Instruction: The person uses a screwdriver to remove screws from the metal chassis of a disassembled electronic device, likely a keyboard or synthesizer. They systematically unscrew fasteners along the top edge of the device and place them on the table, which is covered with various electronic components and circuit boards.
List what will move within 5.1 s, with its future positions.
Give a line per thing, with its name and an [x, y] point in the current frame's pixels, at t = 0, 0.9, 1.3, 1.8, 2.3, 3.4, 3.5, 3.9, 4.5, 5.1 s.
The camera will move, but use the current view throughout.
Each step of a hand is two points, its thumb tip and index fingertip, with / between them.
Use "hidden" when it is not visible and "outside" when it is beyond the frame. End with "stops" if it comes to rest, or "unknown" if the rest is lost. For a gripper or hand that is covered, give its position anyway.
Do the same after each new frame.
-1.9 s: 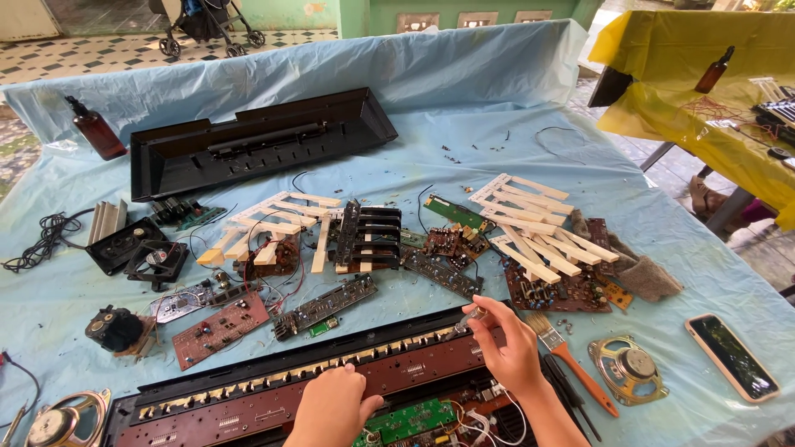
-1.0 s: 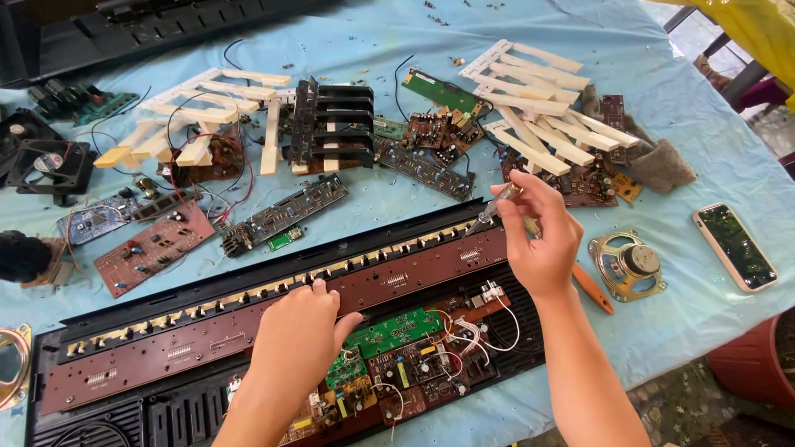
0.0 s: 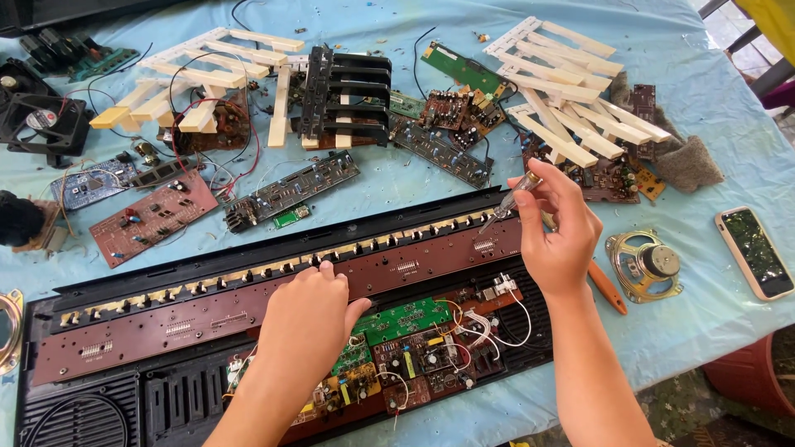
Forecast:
clear-handled screwdriver with brass cap: [509, 201] [502, 209] [496, 208] [490, 216] [456, 236] [436, 246] [432, 245] [448, 254] [431, 244] [382, 272]
right hand: [521, 190]/[534, 167] [502, 204]/[518, 179] [507, 203]/[510, 175] [495, 219]/[510, 201] [464, 241]/[476, 220] [452, 244]/[455, 224] [449, 243]/[448, 225] [460, 253]/[465, 233] [439, 234]/[447, 219] [400, 210]/[384, 243]

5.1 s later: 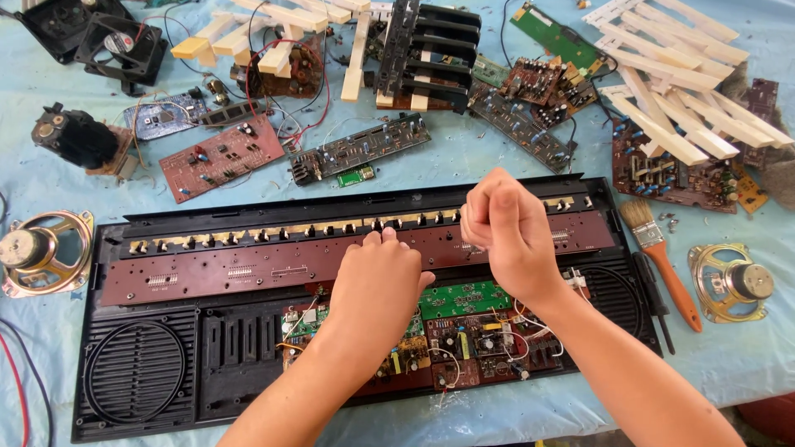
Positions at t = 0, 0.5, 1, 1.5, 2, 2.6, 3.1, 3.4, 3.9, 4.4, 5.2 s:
clear-handled screwdriver with brass cap: [473, 250] [512, 181] [518, 190] [486, 248] [524, 195] [527, 199] [529, 203] [526, 209] hidden hidden hidden
left hand: [426, 281]/[398, 264] [428, 279]/[399, 263] [428, 278]/[398, 267] [424, 276]/[387, 280] stops
right hand: [509, 185]/[477, 218] [537, 163]/[502, 209] [512, 182]/[489, 214] [494, 183]/[482, 222] [517, 190]/[495, 228] [513, 191]/[497, 225] [527, 201]/[501, 232] [525, 206]/[500, 237] [513, 198]/[495, 237] [527, 202]/[499, 236] [514, 200]/[496, 239]

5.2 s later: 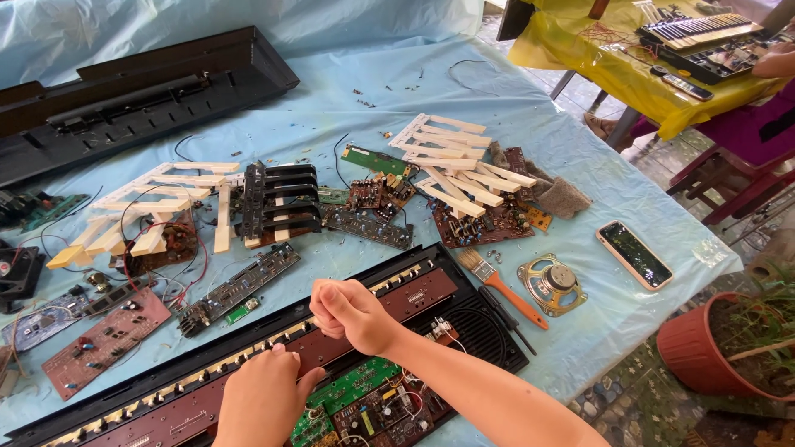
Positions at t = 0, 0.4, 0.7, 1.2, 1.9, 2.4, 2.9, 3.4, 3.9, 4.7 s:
left hand: [321, 373]/[290, 392] [322, 373]/[290, 392] [320, 372]/[288, 390] [319, 373]/[284, 390] [319, 371]/[284, 387] [316, 371]/[281, 383] [310, 371]/[278, 375] [322, 370]/[289, 379] [323, 373]/[289, 390] [325, 370]/[293, 382]
right hand: [323, 291]/[333, 321] [342, 284]/[342, 315] [337, 270]/[339, 301] [322, 287]/[336, 317] [321, 286]/[336, 316] [332, 281]/[332, 310] [333, 279]/[334, 309] [335, 281]/[340, 311] [342, 270]/[345, 303] [334, 273]/[339, 303]

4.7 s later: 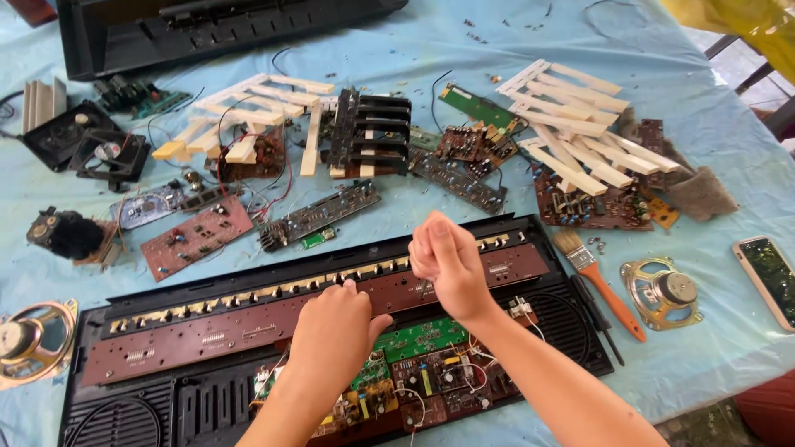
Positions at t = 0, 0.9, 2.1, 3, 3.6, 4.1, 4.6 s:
clear-handled screwdriver with brass cap: [426, 286] [419, 282] [410, 282] hidden hidden hidden hidden
left hand: [390, 322]/[356, 324] [384, 327]/[360, 308] [386, 329]/[362, 307] [386, 329]/[360, 307] [386, 326]/[358, 321] [391, 328]/[363, 319] [391, 327]/[359, 328]
right hand: [433, 228]/[430, 262] [442, 219]/[434, 254] [431, 222]/[422, 254] [426, 235]/[418, 268] [395, 257]/[406, 287] [417, 232]/[418, 264] [426, 232]/[424, 266]

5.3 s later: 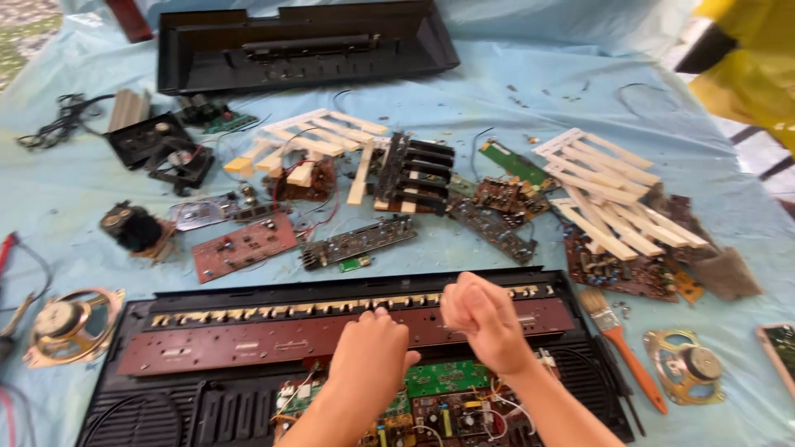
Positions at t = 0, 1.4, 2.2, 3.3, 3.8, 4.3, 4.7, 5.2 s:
left hand: [419, 360]/[388, 356] [413, 362]/[388, 339] stops
right hand: [467, 288]/[469, 323] [495, 254]/[478, 284] [494, 259]/[476, 291] [474, 274]/[467, 303] [460, 273]/[454, 303] [451, 270]/[445, 301] [471, 263]/[460, 280] [480, 264]/[475, 291]

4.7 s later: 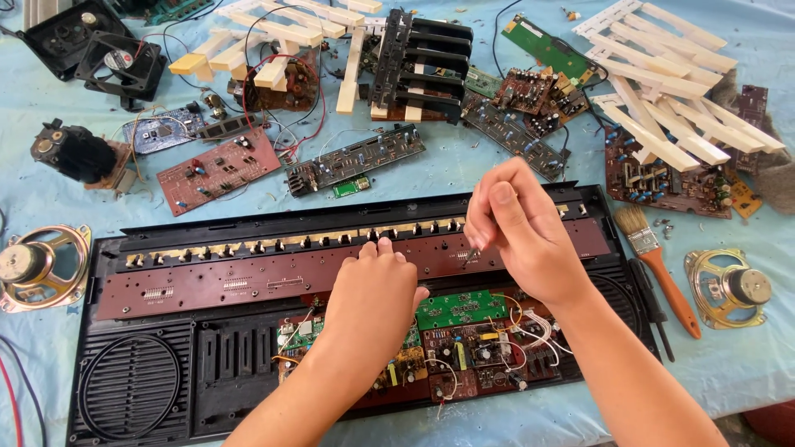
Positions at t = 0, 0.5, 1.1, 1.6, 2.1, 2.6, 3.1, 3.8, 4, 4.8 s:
right hand: [500, 187]/[484, 211] [512, 189]/[502, 224] [499, 228]/[489, 263] [511, 196]/[499, 232] [521, 202]/[503, 238] [494, 197]/[476, 235] [513, 203]/[506, 243] [499, 178]/[501, 229] [485, 176]/[495, 225] [482, 184]/[492, 232]

